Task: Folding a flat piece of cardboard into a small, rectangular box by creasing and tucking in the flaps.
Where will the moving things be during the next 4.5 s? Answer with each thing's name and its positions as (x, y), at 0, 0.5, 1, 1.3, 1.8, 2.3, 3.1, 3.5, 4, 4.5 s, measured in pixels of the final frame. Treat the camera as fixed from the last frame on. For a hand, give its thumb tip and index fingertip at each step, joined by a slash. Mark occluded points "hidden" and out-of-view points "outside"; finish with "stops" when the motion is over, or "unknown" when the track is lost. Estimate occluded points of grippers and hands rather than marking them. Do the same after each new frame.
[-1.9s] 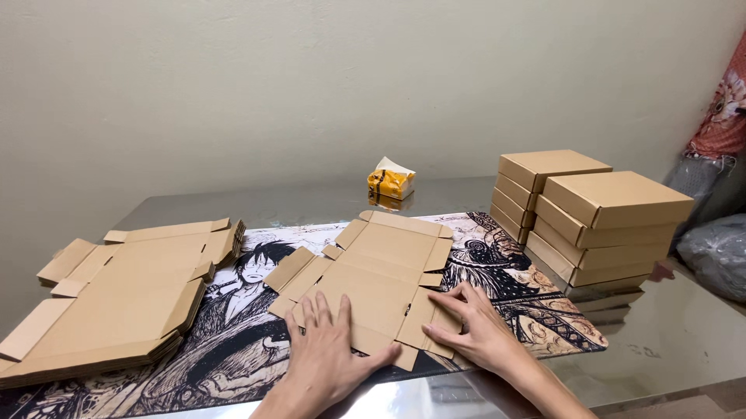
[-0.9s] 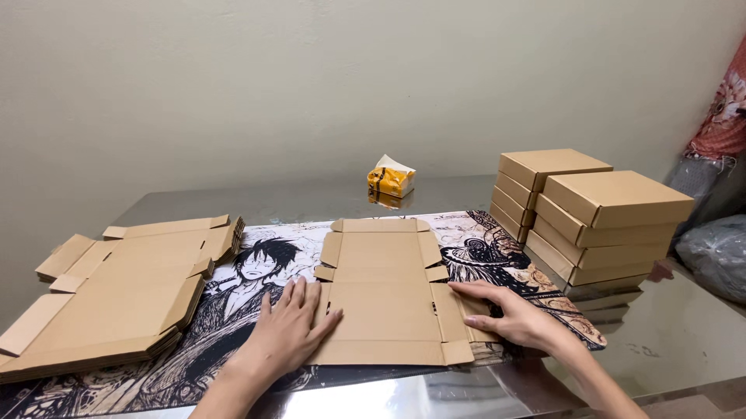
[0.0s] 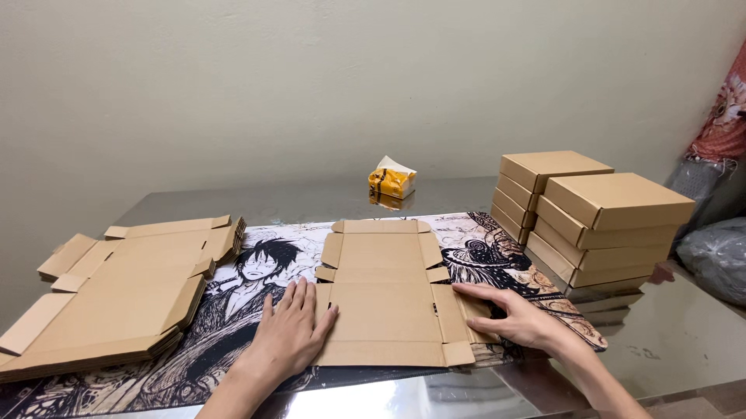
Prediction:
right hand: (469, 321)/(455, 286) (467, 311)/(452, 286) (468, 314)/(454, 284) (471, 321)/(455, 285) (474, 325)/(455, 287) (473, 325)/(455, 287) (473, 331)/(453, 289) (476, 336)/(451, 292) (473, 339)/(451, 292) (454, 312)/(450, 286)

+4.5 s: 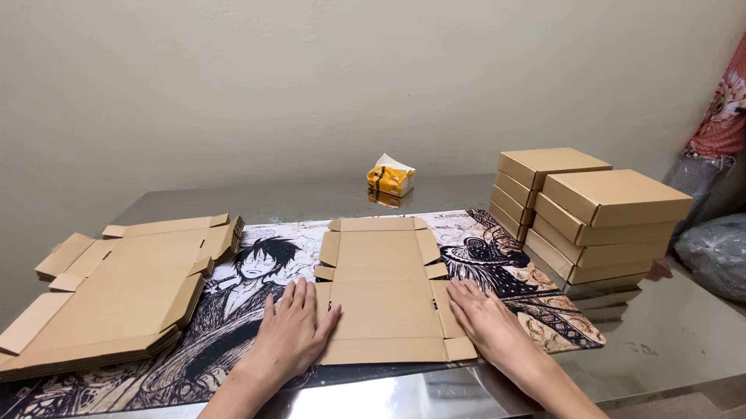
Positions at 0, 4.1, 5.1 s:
flat cardboard box blank: (381, 286) (383, 285) (403, 302)
right hand: (453, 309)/(449, 283) (453, 302)/(451, 278) (448, 308)/(457, 264)

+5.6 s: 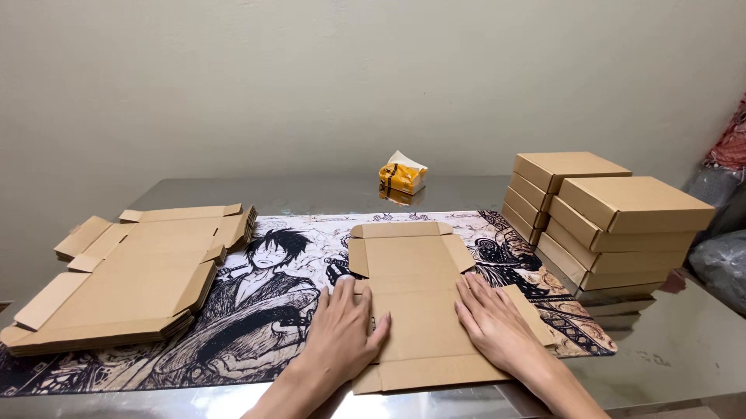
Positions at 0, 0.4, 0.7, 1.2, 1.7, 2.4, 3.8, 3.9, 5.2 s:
flat cardboard box blank: (411, 298) (424, 308) stops
left hand: (391, 317)/(365, 294) (402, 331)/(377, 293) (400, 304)/(378, 300) (403, 249)/(387, 233) (398, 246)/(378, 229) (395, 244)/(379, 228) (378, 251)/(370, 238) stops
right hand: (458, 309)/(457, 281) (421, 263)/(434, 234) (432, 246)/(438, 236) (432, 247)/(441, 231) (433, 248)/(443, 231) (447, 251)/(445, 235) (452, 254)/(450, 237) stops

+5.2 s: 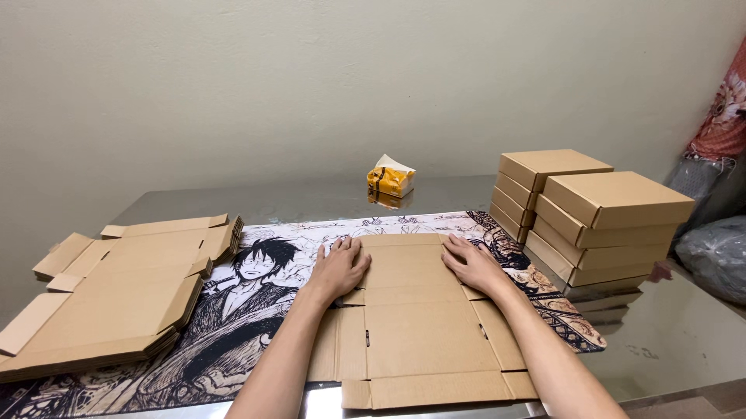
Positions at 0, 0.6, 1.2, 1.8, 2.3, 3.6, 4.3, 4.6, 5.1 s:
flat cardboard box blank: (414, 312) (415, 311) (402, 313) (378, 261) (397, 264) (407, 267) (395, 274) (386, 274) (386, 274)
left hand: (368, 255)/(360, 242) (368, 250)/(365, 244) (335, 235)/(338, 228) (251, 230)/(257, 211) (252, 252)/(270, 233) (318, 293)/(303, 268) (392, 333)/(396, 303) stops
right hand: (443, 255)/(442, 239) (442, 256)/(443, 240) (438, 241)/(430, 235) (505, 286)/(462, 259) (515, 284)/(492, 256) (501, 289)/(505, 262) (482, 296)/(477, 286) (493, 293)/(485, 282) (499, 296)/(484, 283)

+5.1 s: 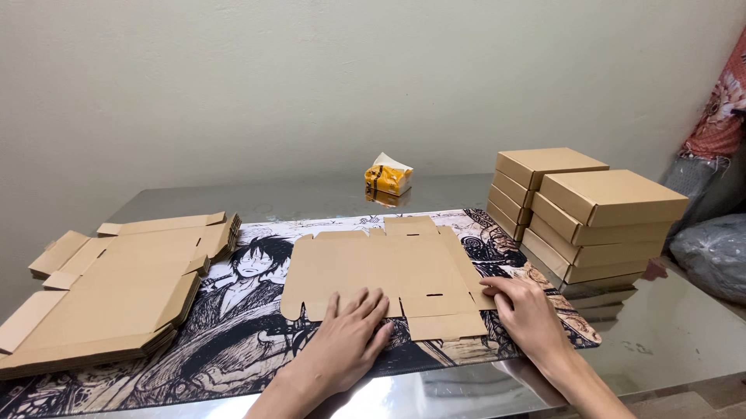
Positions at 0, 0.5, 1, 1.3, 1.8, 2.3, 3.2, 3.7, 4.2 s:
left hand: (392, 329)/(389, 298) (398, 337)/(408, 309) (400, 339)/(411, 310) (407, 346)/(418, 319) (416, 348)/(414, 327) (416, 339)/(413, 331) (419, 352)/(424, 316) (420, 351)/(429, 325) (419, 350)/(428, 325)
right hand: (496, 294)/(481, 281) (497, 293)/(480, 286) (491, 292)/(481, 297) (486, 297)/(477, 295) (480, 297)/(468, 292) (463, 305)/(469, 314) (459, 309)/(448, 302) (471, 305)/(468, 299) (487, 312)/(484, 320)

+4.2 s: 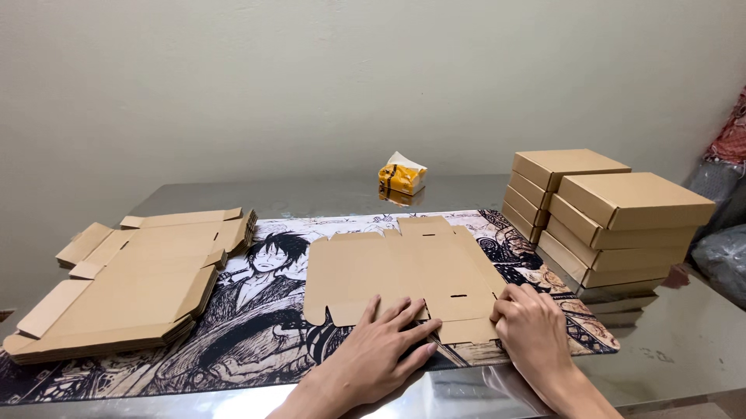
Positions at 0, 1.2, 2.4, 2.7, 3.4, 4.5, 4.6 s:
right hand: (500, 314)/(497, 322) (522, 314)/(511, 323) (482, 318)/(480, 324) (485, 319)/(481, 326) (463, 319)/(466, 326) stops

